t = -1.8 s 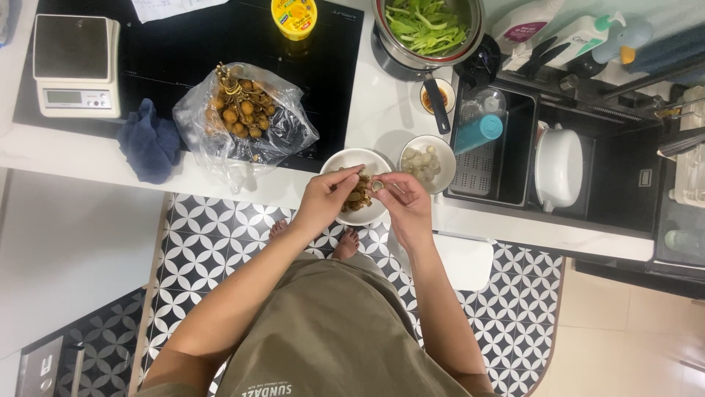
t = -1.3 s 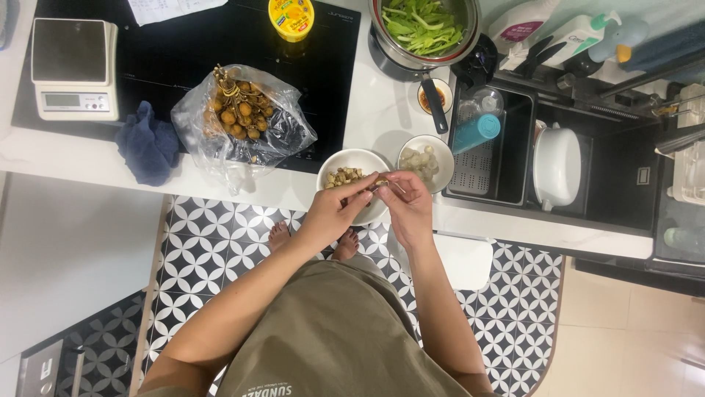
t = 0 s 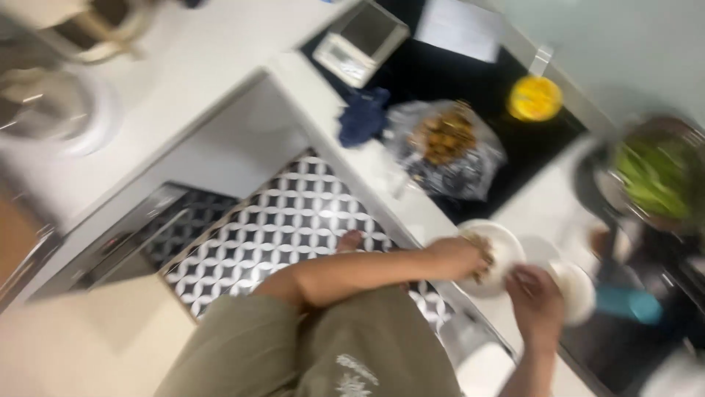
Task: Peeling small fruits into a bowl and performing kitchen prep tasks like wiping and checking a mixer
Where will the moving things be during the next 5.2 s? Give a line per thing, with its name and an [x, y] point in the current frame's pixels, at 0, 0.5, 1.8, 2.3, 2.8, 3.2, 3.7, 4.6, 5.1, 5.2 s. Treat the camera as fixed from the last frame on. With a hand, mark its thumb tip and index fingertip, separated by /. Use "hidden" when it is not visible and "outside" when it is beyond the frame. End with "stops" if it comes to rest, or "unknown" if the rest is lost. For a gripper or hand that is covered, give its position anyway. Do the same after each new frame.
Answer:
blue cloth: [362, 116] [362, 116] [362, 116] [362, 116] [362, 116] [362, 116] [368, 109] [301, 127] [132, 122] [138, 122]
small knife: hidden [511, 262] [479, 242] [476, 244] [482, 213] [485, 193] [455, 191] stops
longan fruit: hidden [518, 266] [511, 272] [565, 293] hidden hidden hidden hidden hidden hidden
left hand: [478, 278]/[484, 275] [505, 267]/[519, 256] [491, 255]/[471, 253] [469, 279]/[471, 266] [433, 214]/[443, 199] [443, 204]/[469, 186] [358, 136]/[364, 111] [258, 203]/[259, 200] [93, 208]/[100, 208] [82, 214]/[89, 204]
right hand: [507, 279]/[515, 269] [524, 272]/[528, 264] [502, 273]/[517, 262] [564, 288]/[570, 291] [581, 295]/[579, 296] [574, 308]/[596, 296] [475, 229]/[488, 218] [302, 138]/[305, 126] [111, 143]/[114, 96] [112, 144]/[122, 105]

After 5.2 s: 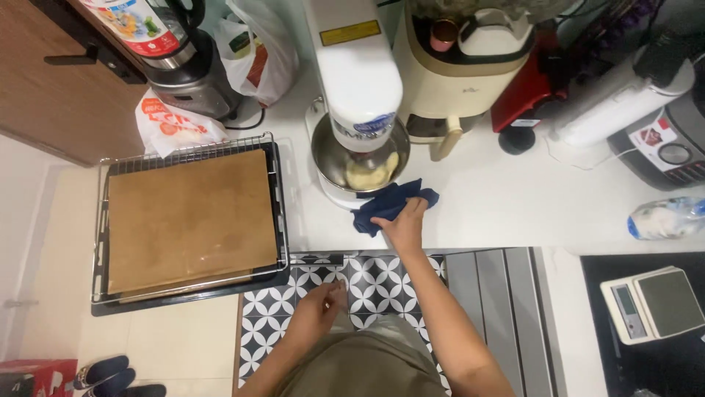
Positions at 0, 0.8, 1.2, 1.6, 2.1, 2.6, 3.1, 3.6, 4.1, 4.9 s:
blue cloth: [391, 204] [366, 193] [350, 179] [347, 182] [438, 318] outside outside outside stops
left hand: [337, 301]/[340, 287] [307, 281]/[308, 278] [300, 283]/[304, 283] [323, 273]/[325, 277] [444, 352]/[456, 327] outside outside outside outside outside
right hand: [370, 221]/[406, 200] [363, 201]/[374, 191] [345, 188]/[357, 181] [344, 186]/[359, 184] [472, 339]/[482, 347] outside outside outside outside outside

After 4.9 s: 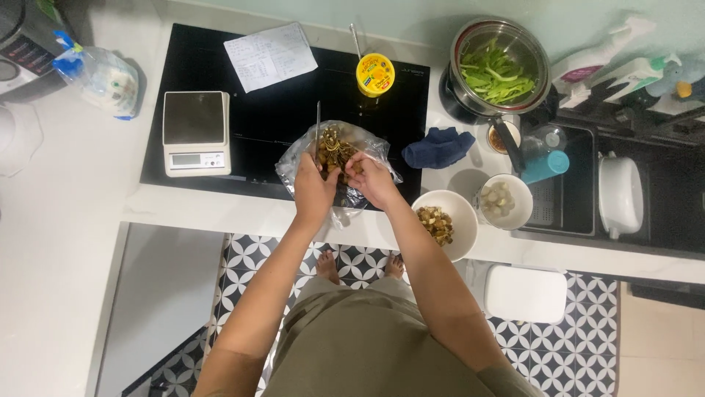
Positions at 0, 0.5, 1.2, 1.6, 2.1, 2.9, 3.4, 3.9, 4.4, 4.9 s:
small knife: [318, 132] [428, 195] [490, 231] [500, 231] [498, 230] [497, 229] [505, 234] [499, 231] [468, 223] [454, 230]
longan fruit: hidden [434, 208] [482, 214] [484, 218] [488, 219] [492, 223] [493, 229] [491, 225] [491, 219] [511, 201]
left hand: [339, 171]/[319, 169] [407, 222]/[417, 187] [473, 240]/[476, 213] [482, 238]/[491, 216] [487, 237]/[494, 213] [482, 237]/[485, 213] [489, 237]/[500, 219] [484, 236]/[490, 214] [463, 229]/[460, 217] [450, 235]/[440, 232]
right hand: [358, 162]/[348, 159] [443, 210]/[434, 198] [478, 222]/[481, 204] [481, 226]/[486, 211] [478, 224]/[486, 214] [496, 223]/[490, 212] [493, 225]/[487, 216] [489, 228]/[489, 214] [490, 223]/[494, 207] [509, 197]/[514, 196]

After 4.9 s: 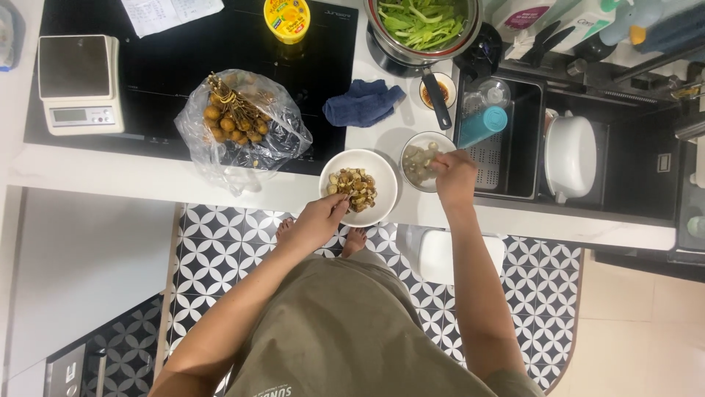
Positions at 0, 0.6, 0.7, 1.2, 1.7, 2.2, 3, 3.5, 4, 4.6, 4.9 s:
small knife: [346, 195] [344, 193] [344, 193] [306, 182] [186, 163] [204, 137] [212, 140] [297, 178] [357, 188] [361, 200] [361, 198]
longan fruit: hidden hidden hidden hidden hidden hidden hidden [325, 164] [374, 182] [374, 192] [370, 190]
left hand: [345, 200]/[344, 197] [343, 199]/[341, 196] [344, 197]/[340, 195] [324, 189]/[316, 200] [204, 174]/[188, 164] [217, 144]/[194, 106] [226, 149]/[196, 108] [294, 187]/[301, 158] [357, 195]/[367, 174] [355, 203]/[367, 185] [353, 201]/[364, 182]
right hand: [432, 160]/[438, 159] [440, 151]/[445, 160] [446, 148]/[450, 154] [337, 171]/[342, 173] [227, 136]/[239, 118] [240, 119]/[239, 105] [248, 132]/[246, 131] [321, 172]/[322, 154] [369, 189]/[374, 171] [370, 199]/[373, 182] [365, 197]/[373, 183]

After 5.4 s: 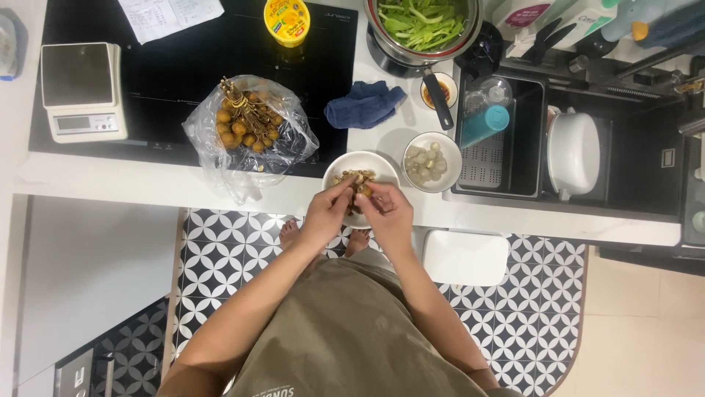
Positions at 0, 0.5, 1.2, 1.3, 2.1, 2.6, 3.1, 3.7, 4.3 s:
small knife: [365, 195] [365, 192] [362, 190] [363, 190] [364, 191] [365, 187] [367, 184] [359, 180] [365, 185]
longan fruit: [363, 190] [377, 183] [370, 186] [368, 186] [373, 187] [373, 185] [378, 181] stops
left hand: [347, 189]/[356, 172] [359, 200]/[370, 175] [358, 192]/[371, 175] [355, 188]/[366, 170] [359, 195]/[370, 176] [347, 185]/[357, 170] [358, 190]/[369, 171] [355, 186]/[365, 169] [359, 193]/[371, 172]
right hand: [359, 196]/[369, 182] [383, 187]/[382, 169] [378, 184]/[370, 176] [373, 188]/[369, 173] [374, 191]/[377, 177] [373, 190]/[375, 172] [374, 188]/[387, 177] stops

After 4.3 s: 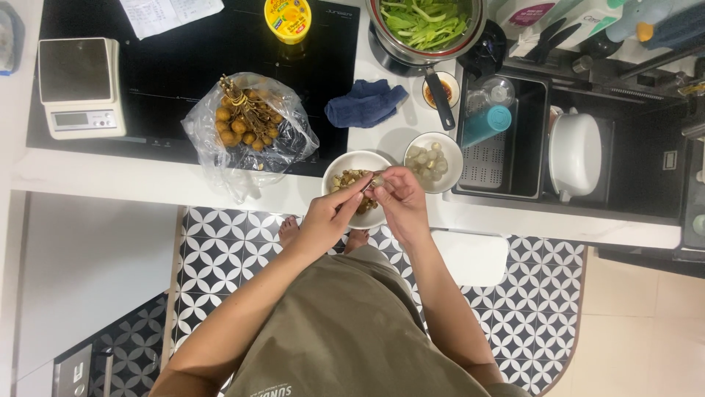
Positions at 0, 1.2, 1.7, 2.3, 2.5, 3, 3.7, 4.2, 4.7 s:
small knife: [366, 186] [347, 194] [346, 196] [346, 189] [336, 189] [241, 165] [203, 155] [221, 162] [349, 198]
longan fruit: [378, 182] [446, 161] [442, 155] hidden hidden hidden hidden hidden hidden
left hand: [359, 194]/[372, 173] [344, 200]/[343, 196] [343, 202]/[343, 197] [341, 201]/[335, 194] [345, 198]/[332, 196] [249, 168]/[255, 162] [214, 153]/[206, 135] [210, 159]/[238, 183] [345, 213]/[355, 186]
right hand: [378, 187]/[384, 177] [444, 155]/[449, 153] [448, 149]/[447, 155] [454, 160]/[455, 151] [440, 158]/[440, 150] [295, 179]/[288, 173] [230, 126]/[230, 122] [261, 143]/[244, 142] [364, 190]/[371, 174]

